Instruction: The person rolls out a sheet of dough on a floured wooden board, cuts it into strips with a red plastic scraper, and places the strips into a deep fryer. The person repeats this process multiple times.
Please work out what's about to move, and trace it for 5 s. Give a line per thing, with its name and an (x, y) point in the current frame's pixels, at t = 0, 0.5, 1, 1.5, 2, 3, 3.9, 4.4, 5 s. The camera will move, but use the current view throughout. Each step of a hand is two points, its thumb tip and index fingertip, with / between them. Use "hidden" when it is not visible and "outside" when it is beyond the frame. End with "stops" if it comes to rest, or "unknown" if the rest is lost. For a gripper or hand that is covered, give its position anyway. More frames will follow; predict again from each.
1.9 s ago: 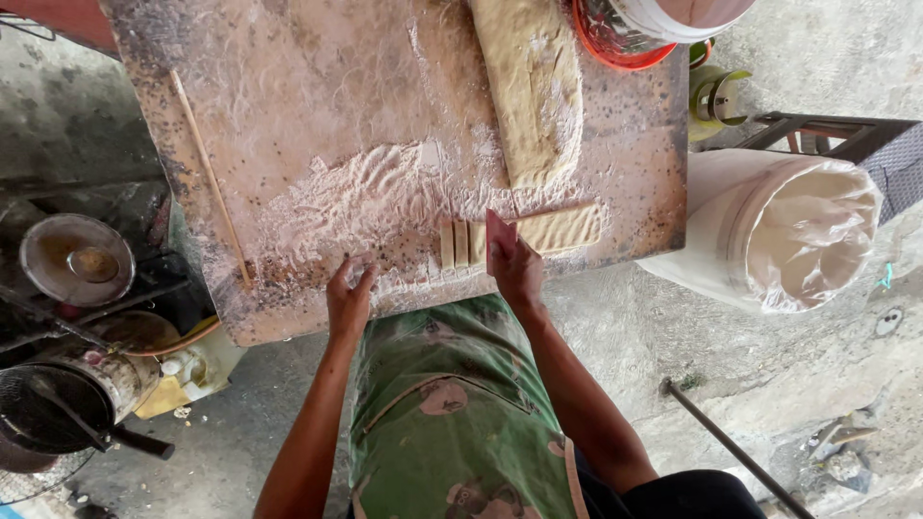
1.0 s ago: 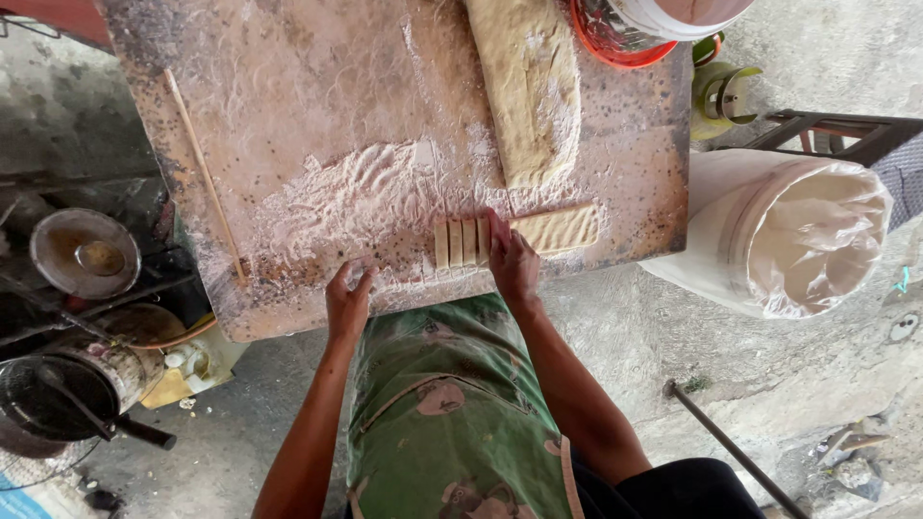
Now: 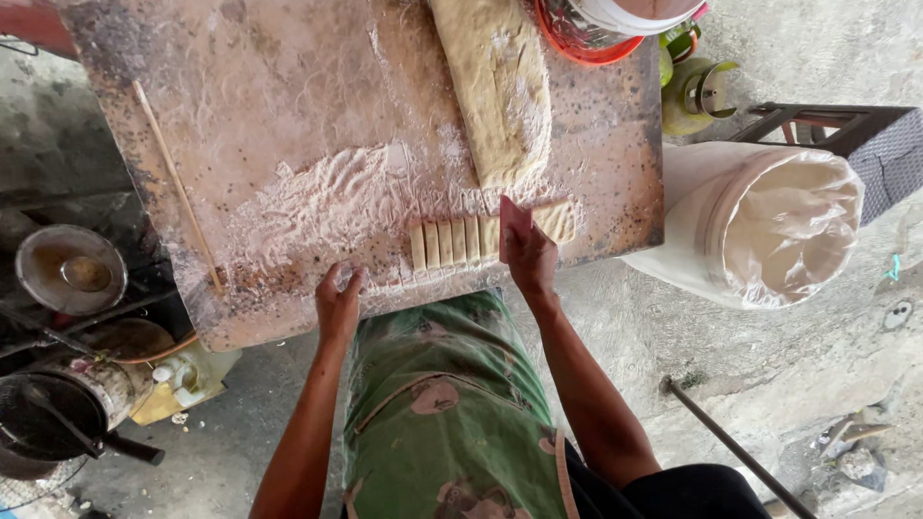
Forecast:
red plastic scraper: (513, 223) (503, 222) (509, 214) (524, 219) (534, 227) (558, 212) (572, 219) (595, 186) (599, 161)
left hand: (361, 273)/(358, 265) (367, 272)/(364, 264) (373, 272)/(352, 263) (381, 268)/(370, 259) (387, 269)/(383, 259) (398, 266)/(390, 257) (401, 262)/(395, 254) (406, 262)/(400, 254) (402, 278)/(393, 269)
right hand: (508, 232)/(517, 228) (503, 227)/(513, 214) (510, 226)/(511, 213) (526, 224)/(533, 225) (537, 228)/(545, 228) (562, 215)/(574, 210) (580, 218)/(588, 224) (601, 197)/(611, 196) (604, 162)/(617, 158)

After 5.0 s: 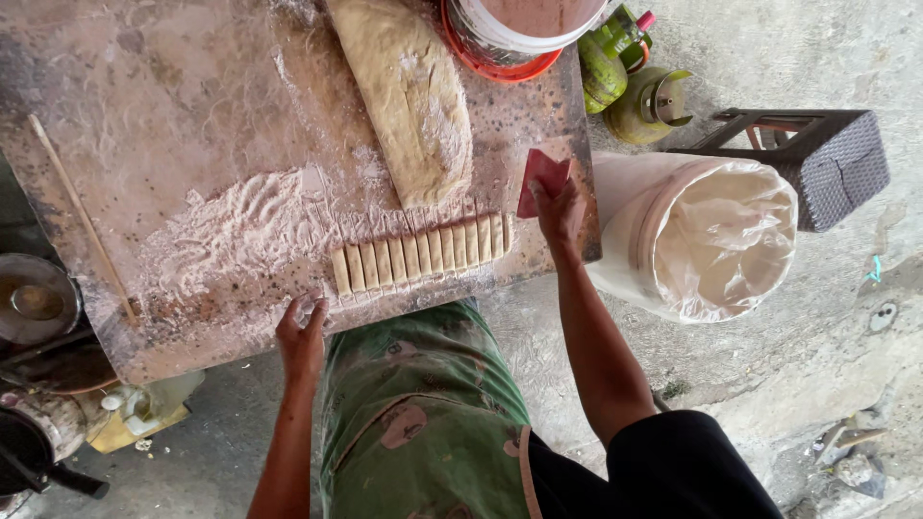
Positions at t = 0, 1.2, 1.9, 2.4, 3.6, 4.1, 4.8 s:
small dough strip: hidden (511, 212) (446, 296) (326, 297) (318, 301) stops
small dough strip: hidden hidden hidden hidden (466, 299) (469, 257) (451, 276)
left hand: (322, 303)/(316, 294) (438, 348)/(436, 344) (449, 311)/(457, 307) (321, 316)/(318, 313) (460, 307)/(464, 300) (471, 270)/(465, 268) (442, 286)/(457, 287)
right hand: (534, 182)/(548, 177) (541, 200)/(538, 191) (445, 296)/(438, 292) (327, 288)/(330, 284) (473, 292)/(467, 284) (465, 240)/(470, 231) (440, 283)/(435, 273)

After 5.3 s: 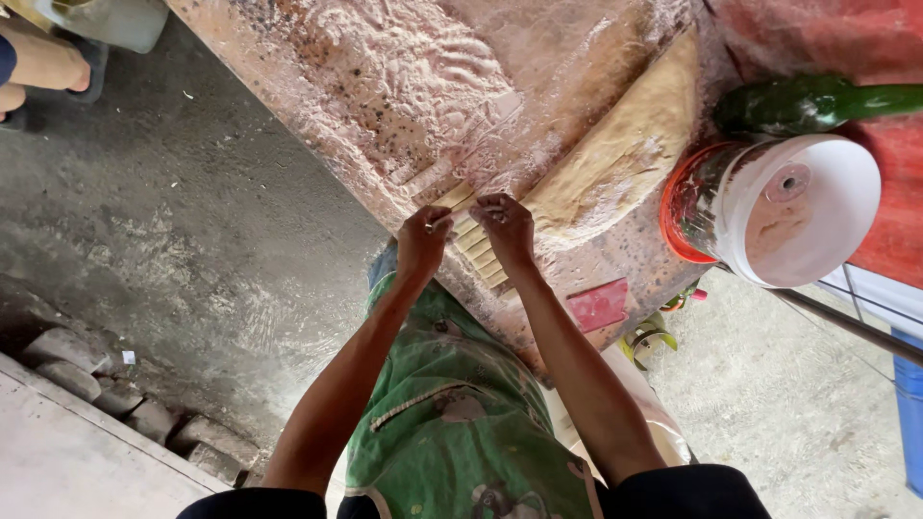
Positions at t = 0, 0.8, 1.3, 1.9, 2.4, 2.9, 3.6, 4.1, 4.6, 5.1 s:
small dough strip: hidden hidden (534, 291) (538, 287) (531, 281) (524, 275) stops
small dough strip: hidden hidden hidden hidden (501, 292) (479, 230) stops
small dough strip: hidden hidden hidden hidden hidden hidden hidden (501, 278) (491, 242) (509, 243)
left hand: (450, 222)/(449, 214) (438, 231)/(436, 230) (512, 289)/(511, 283) (502, 285)/(497, 280) (488, 287)/(489, 293) (470, 244)/(468, 236) (454, 244)/(449, 243) (491, 278)/(494, 271) (475, 251)/(472, 242) (473, 255)/(466, 245)
right hand: (475, 212)/(478, 207) (464, 230)/(472, 227) (530, 283)/(534, 279) (538, 269)/(547, 266) (499, 301)/(507, 293) (495, 234)/(498, 230) (496, 238)/(507, 233) (510, 276)/(508, 265) (504, 235)/(509, 230) (523, 248)/(532, 241)

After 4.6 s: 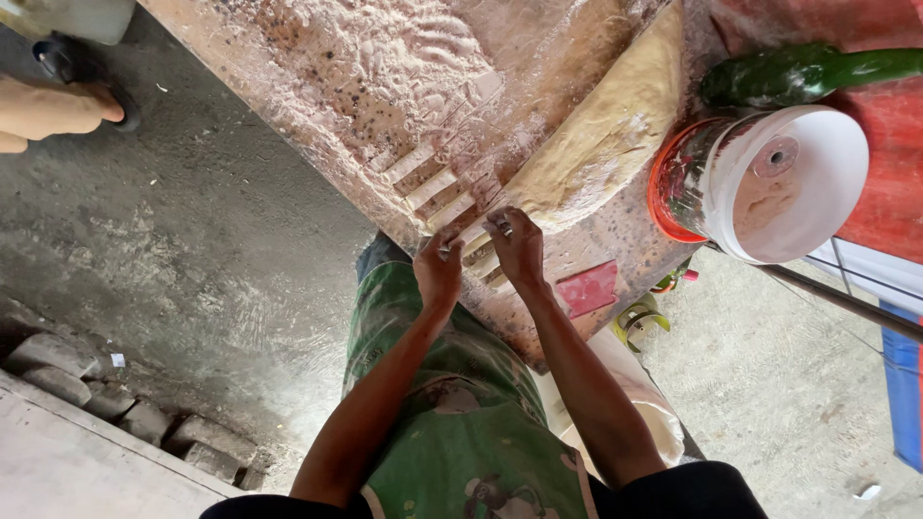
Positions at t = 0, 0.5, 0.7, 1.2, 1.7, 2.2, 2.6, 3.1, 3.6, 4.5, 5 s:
thin wooden stick: hidden hidden hidden outside outside outside outside (594, 325) (587, 317) (564, 329) (569, 292)
small dough strip: (473, 231) (495, 233) stops
left hand: (458, 240)/(454, 232) (456, 245)/(448, 235) (453, 250)/(447, 239) (435, 249)/(434, 238) (369, 117)/(367, 113) outside (369, 44)/(367, 34) (484, 324)/(479, 324) (484, 321)/(481, 318) (480, 331)/(472, 336) (469, 308)/(463, 317)
right hand: (486, 223)/(492, 218) (506, 235)/(515, 227) (554, 241)/(562, 230) (601, 284)/(652, 282) (624, 221)/(644, 207) (594, 278)/(615, 268) (582, 224)/(587, 211) (588, 270)/(595, 260) (582, 263)/(584, 252) (569, 253)/(572, 272) (569, 239)/(567, 247)

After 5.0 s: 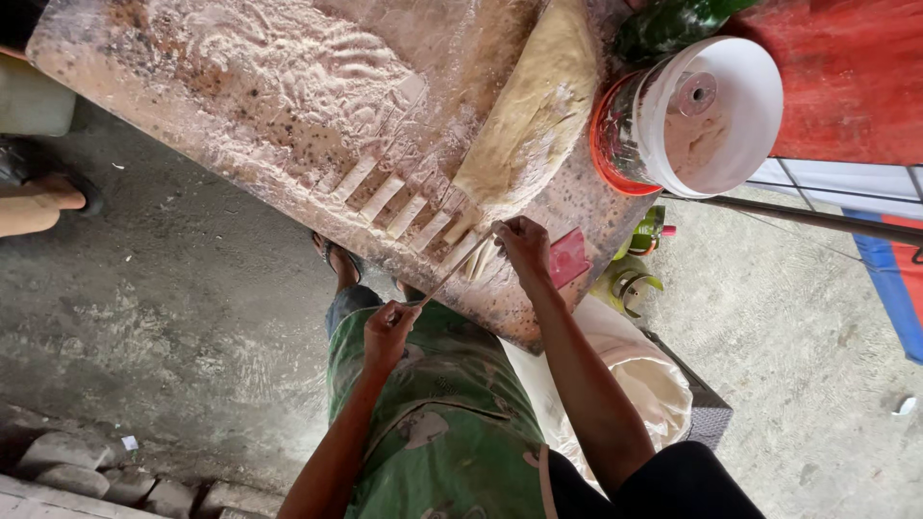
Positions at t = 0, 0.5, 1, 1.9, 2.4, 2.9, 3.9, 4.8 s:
thin wooden stick: (456, 268) (441, 267) (443, 265) (438, 275) (389, 239) (380, 216) (337, 212) (301, 186)
left hand: (414, 310)/(411, 320) (410, 308)/(405, 322) (412, 310)/(406, 324) (408, 316)/(405, 327) (370, 283)/(363, 296) (373, 280)/(367, 296) (351, 270)/(347, 285) (334, 257)/(328, 272)
right hand: (497, 224)/(498, 231) (485, 221)/(488, 226) (491, 225)/(495, 232) (485, 235)/(496, 240) (456, 198)/(465, 205) (448, 194)/(457, 196) (427, 181)/(440, 184) (417, 160)/(428, 167)

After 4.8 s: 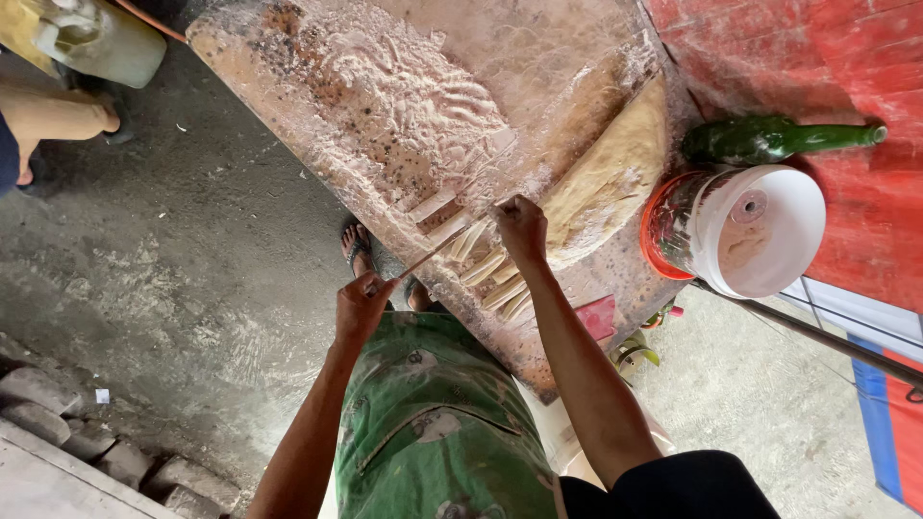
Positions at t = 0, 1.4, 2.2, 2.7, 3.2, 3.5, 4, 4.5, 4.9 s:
thin wooden stick: (440, 247) (432, 250) (414, 224) (427, 237) (397, 225) (564, 189) (825, 312) (783, 317) (783, 317)
left hand: (395, 281)/(384, 293) (387, 279)/(373, 291) (370, 257)/(360, 267) (380, 265)/(369, 274) (391, 251)/(389, 246) (481, 282)/(485, 274) (421, 232)/(419, 224) (439, 240)/(423, 216) (438, 232)/(424, 219)
right hand: (495, 209)/(503, 217) (483, 211)/(490, 212) (469, 190)/(476, 196) (466, 196)/(478, 200) (432, 175)/(436, 178) (504, 258)/(497, 255) (809, 328)/(807, 322) (527, 230)/(531, 217) (470, 222)/(468, 207)

